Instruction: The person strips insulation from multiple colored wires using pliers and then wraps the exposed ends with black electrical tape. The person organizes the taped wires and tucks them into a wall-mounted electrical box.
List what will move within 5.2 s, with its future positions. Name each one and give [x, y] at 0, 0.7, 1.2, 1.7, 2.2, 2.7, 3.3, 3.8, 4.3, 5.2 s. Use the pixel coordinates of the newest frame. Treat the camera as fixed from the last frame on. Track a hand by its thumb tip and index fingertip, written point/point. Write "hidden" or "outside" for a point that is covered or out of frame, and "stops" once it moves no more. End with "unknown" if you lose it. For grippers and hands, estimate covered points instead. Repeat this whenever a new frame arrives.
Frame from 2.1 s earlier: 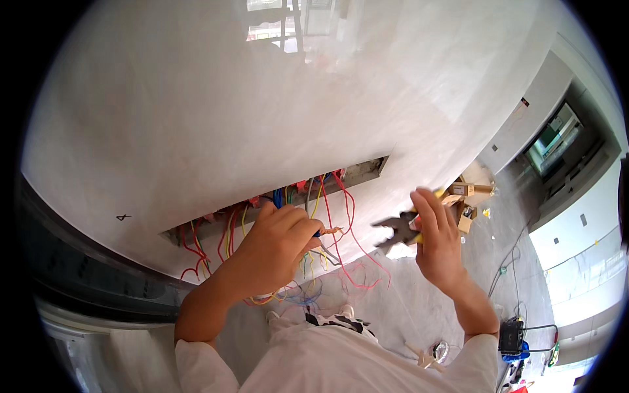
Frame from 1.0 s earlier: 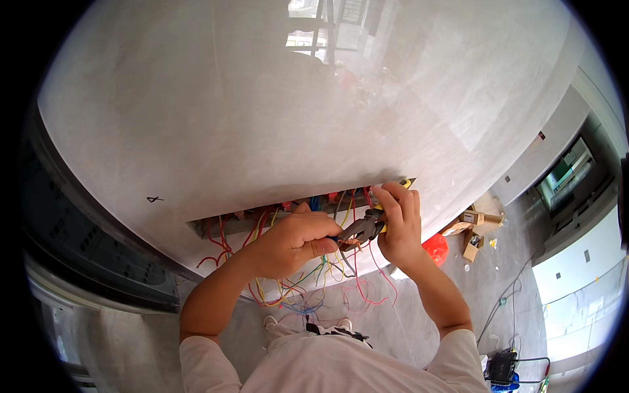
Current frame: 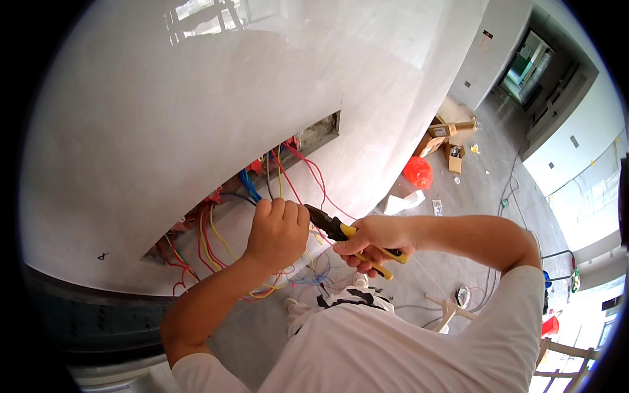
yellow and black handled pliers: [346, 234] [332, 161] [321, 163] [330, 175] [349, 230] [361, 222] [351, 165] [337, 166] [349, 227] [373, 180]
bundle of blue wires: [255, 195] [237, 192] [238, 192] [241, 194] [242, 198] [244, 196] [240, 190] [240, 191] [243, 199] [238, 189]
left hand: [296, 221]/[295, 220] [274, 216]/[281, 204] [276, 216]/[283, 208] [287, 223]/[287, 217] [287, 233]/[281, 233] [294, 232]/[290, 221] [287, 226]/[284, 221] [287, 222]/[286, 222] [288, 240]/[281, 237] [290, 227]/[292, 210]
right hand: [335, 249]/[349, 257] [351, 150]/[320, 128] [335, 144]/[313, 132] [343, 156]/[336, 149] [355, 255]/[363, 246] [377, 235]/[363, 224] [372, 155]/[334, 135] [349, 144]/[334, 136] [360, 243]/[361, 233] [386, 190]/[364, 170]

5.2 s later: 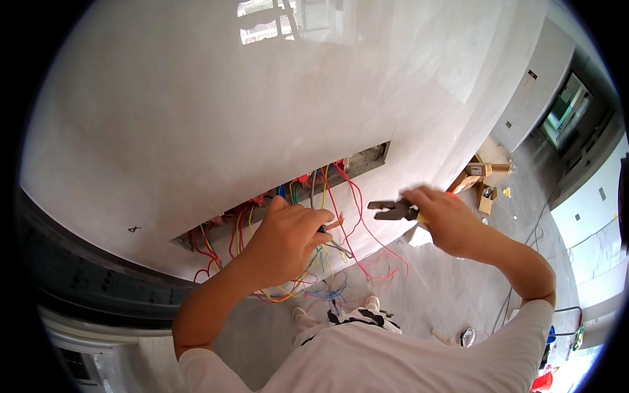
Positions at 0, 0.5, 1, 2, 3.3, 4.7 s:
yellow and black handled pliers: [409, 210] [379, 183] [376, 199] [384, 197] [381, 256] [387, 197]
left hand: [325, 240]/[330, 225] [321, 223]/[324, 218] [320, 238]/[316, 235] [323, 230]/[325, 220] [321, 248]/[316, 247] [331, 235]/[330, 225]
right hand: [419, 222]/[403, 200] [392, 162]/[372, 155] [388, 188]/[383, 181] [399, 190]/[383, 170] [384, 272]/[386, 266] [407, 180]/[388, 166]

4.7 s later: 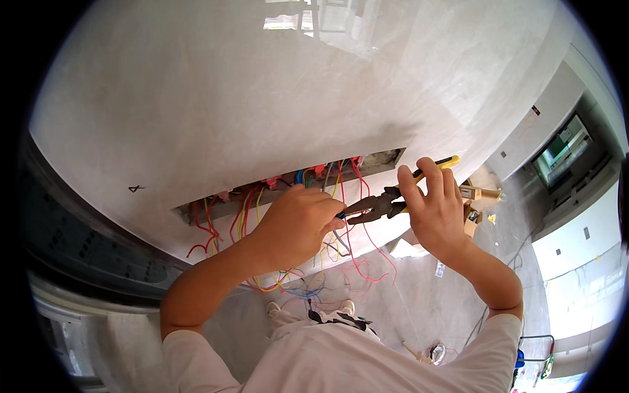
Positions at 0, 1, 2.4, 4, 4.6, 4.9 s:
yellow and black handled pliers: [397, 198] [382, 262] [386, 201] [395, 203] [379, 237] [379, 256]
left hand: [340, 228]/[340, 217] [327, 233]/[327, 226] [332, 219]/[335, 205] [337, 222]/[345, 209] [328, 230]/[330, 227] [325, 232]/[329, 230]
right hand: [417, 186]/[404, 170] [385, 286]/[382, 293] [400, 196]/[401, 186] [409, 200]/[403, 180] [386, 246]/[387, 234] [380, 274]/[382, 276]

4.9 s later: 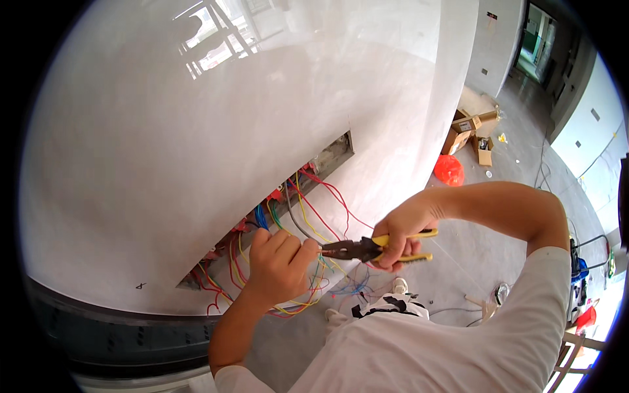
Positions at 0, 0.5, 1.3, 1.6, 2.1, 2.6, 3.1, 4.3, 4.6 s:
yellow and black handled pliers: [374, 249] [377, 189] [366, 214] [376, 251] [448, 277] [424, 310] hidden hidden hidden
bundle of blue wires: [262, 223] [256, 221] [258, 222] [262, 224] [278, 231] [278, 231] [278, 231] [273, 237] [271, 236]
green-handled wire cutters: hidden hidden hidden hidden hidden hidden hidden [423, 301] [473, 260]
left hand: [308, 250]/[308, 248] [309, 240]/[313, 224] [311, 243]/[310, 240] [309, 254]/[312, 248] [315, 308]/[311, 295] [340, 308]/[340, 304] [323, 303]/[323, 291] [314, 265]/[320, 252] [320, 254]/[323, 244]
right hand: [379, 267]/[386, 266] [392, 184]/[370, 163] [378, 213]/[372, 204] [384, 271]/[391, 268] [438, 281]/[436, 276] [433, 315]/[421, 311] [413, 303]/[409, 294] [424, 302]/[425, 297] [477, 249]/[474, 242]

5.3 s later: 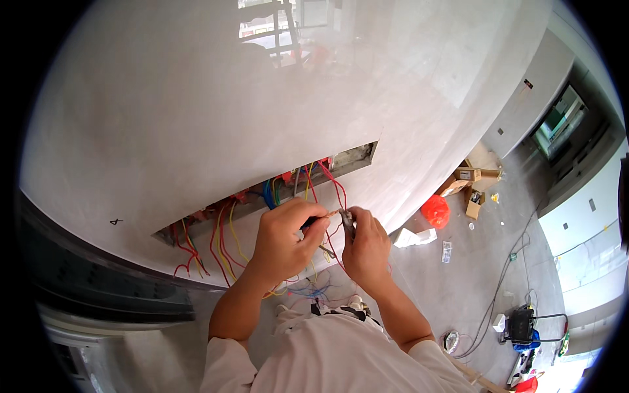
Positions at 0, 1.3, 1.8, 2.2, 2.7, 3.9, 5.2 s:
bundle of blue wires: [271, 203] [271, 203] [275, 220] stops
green-handled wire cutters: [349, 225] [327, 240] [409, 263] [395, 322] [381, 328] [381, 330] hidden
left hand: [324, 222]/[323, 215] [320, 231]/[324, 226] [290, 302]/[294, 293] [274, 334]/[275, 334] [273, 343]/[270, 340] [268, 344]/[266, 349] [312, 322]/[310, 318]
right hand: [348, 233]/[349, 215] [313, 243]/[322, 237] [403, 257]/[398, 256] [392, 321]/[390, 317] [383, 331]/[373, 326] [382, 333]/[375, 326] [371, 324]/[369, 313]

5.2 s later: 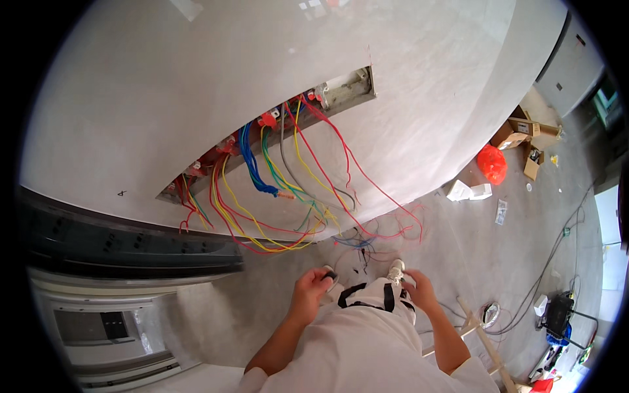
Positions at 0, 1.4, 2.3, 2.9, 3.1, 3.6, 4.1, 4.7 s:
roll of black electrical tape: [329, 275] [329, 263] [344, 315] [317, 232] [305, 230] [307, 224] [289, 228] [285, 194]
left hand: [330, 278]/[329, 273] [305, 282]/[284, 252] [325, 307]/[324, 290] [277, 239]/[272, 206] [283, 245]/[271, 202] [289, 236]/[289, 221] [280, 231]/[270, 214] [266, 184]/[263, 186]
right hand: [402, 286]/[403, 273] [325, 289]/[329, 274] [345, 308]/[335, 312] [323, 254]/[316, 225] [308, 251]/[302, 224] [317, 244]/[300, 229] [299, 246]/[302, 235] [284, 208]/[293, 205]

